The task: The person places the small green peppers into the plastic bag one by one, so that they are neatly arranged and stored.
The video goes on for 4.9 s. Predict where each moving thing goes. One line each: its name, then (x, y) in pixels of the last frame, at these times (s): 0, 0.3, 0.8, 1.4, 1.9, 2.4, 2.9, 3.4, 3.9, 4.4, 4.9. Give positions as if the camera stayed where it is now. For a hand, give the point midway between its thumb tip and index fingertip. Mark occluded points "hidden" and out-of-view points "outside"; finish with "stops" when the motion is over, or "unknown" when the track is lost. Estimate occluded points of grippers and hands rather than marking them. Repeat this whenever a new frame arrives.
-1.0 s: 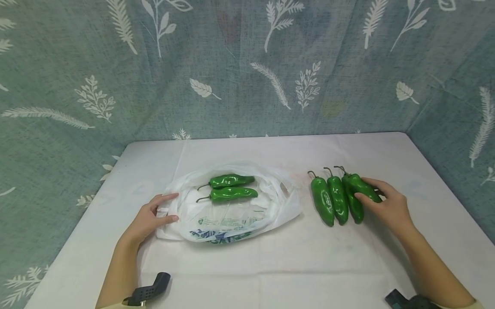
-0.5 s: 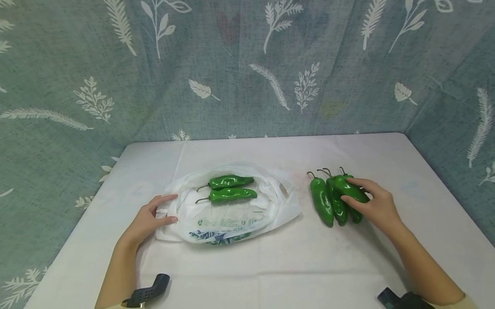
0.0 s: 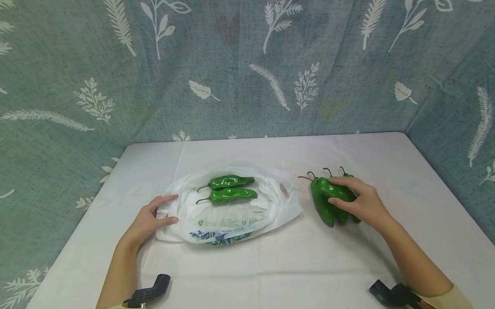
small green pepper: (336, 191) (325, 190) (312, 190) (289, 192) (265, 197) (248, 201) (233, 207) (229, 208) (230, 209) stops
right hand: (320, 191) (311, 191) (297, 191) (274, 193) (250, 199) (232, 204) (218, 209) (211, 210) (215, 211) stops

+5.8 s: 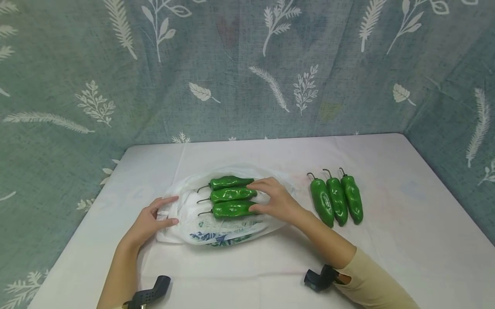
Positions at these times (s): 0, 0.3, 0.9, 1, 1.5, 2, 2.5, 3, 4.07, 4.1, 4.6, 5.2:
small green pepper: (353, 197) (353, 197) (353, 197) (353, 197) (353, 197) (353, 197) (353, 197) (353, 197) (356, 189) (356, 189) (356, 185) (348, 183)
right hand: (239, 198) (249, 195) (271, 190) (275, 190) (295, 186) (320, 186) (336, 184) (337, 186) (342, 187) (342, 187) (344, 184) (335, 183)

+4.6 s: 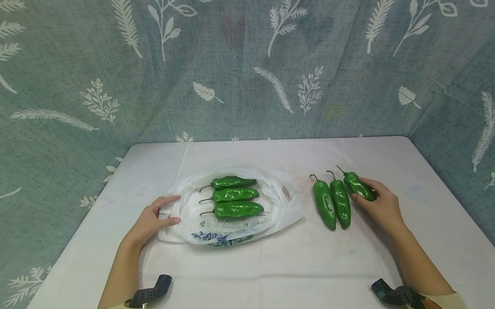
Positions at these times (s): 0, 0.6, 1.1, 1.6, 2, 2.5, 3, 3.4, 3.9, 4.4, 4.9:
small green pepper: (360, 188) (352, 186) (339, 185) (322, 185) (310, 186) (295, 186) (276, 191) (258, 200) (237, 213) (234, 224) (233, 228)
right hand: (347, 186) (338, 186) (326, 185) (308, 186) (296, 187) (282, 187) (263, 193) (245, 203) (226, 217) (222, 224) (222, 228)

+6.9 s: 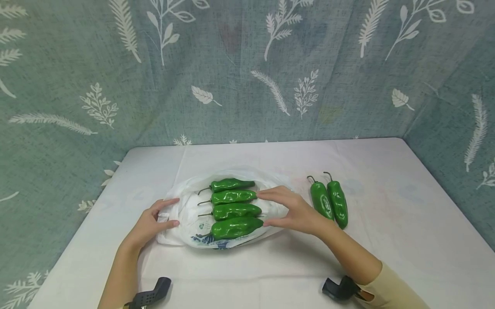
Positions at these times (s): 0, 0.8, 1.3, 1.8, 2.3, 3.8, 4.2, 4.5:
small green pepper: (338, 203) (338, 203) (338, 203) (338, 203) (338, 203) (341, 190) (340, 187) (339, 185)
right hand: (252, 210) (287, 200) (308, 196) (319, 196) (322, 194) (330, 191) (331, 189) (329, 186)

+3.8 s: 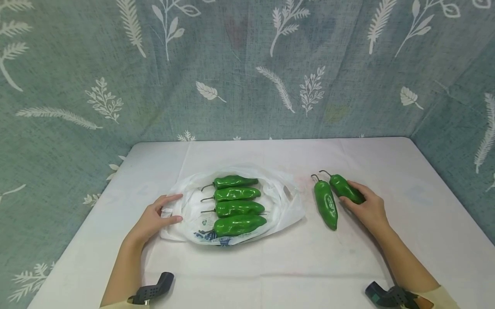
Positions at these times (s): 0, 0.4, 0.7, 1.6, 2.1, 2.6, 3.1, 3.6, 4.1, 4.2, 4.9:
small green pepper: (347, 190) (346, 187) (346, 185) (328, 178) (310, 179) (289, 184) (271, 188) (253, 189) (242, 193) (239, 194) (235, 196)
right hand: (334, 190) (335, 188) (334, 185) (317, 178) (299, 180) (279, 185) (261, 188) (245, 190) (233, 193) (232, 194) (227, 195)

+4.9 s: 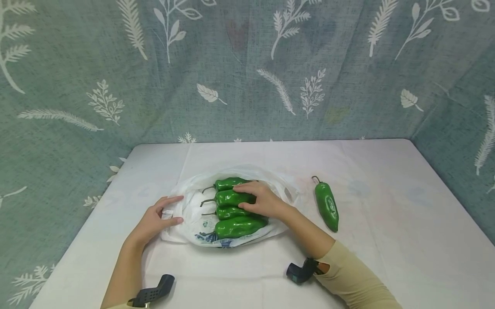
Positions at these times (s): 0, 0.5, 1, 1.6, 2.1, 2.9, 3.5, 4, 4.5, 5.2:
right hand: (228, 197) (228, 197) (235, 194) (250, 189) (266, 187) (301, 191) (308, 197) (313, 197) (316, 196) (319, 195)

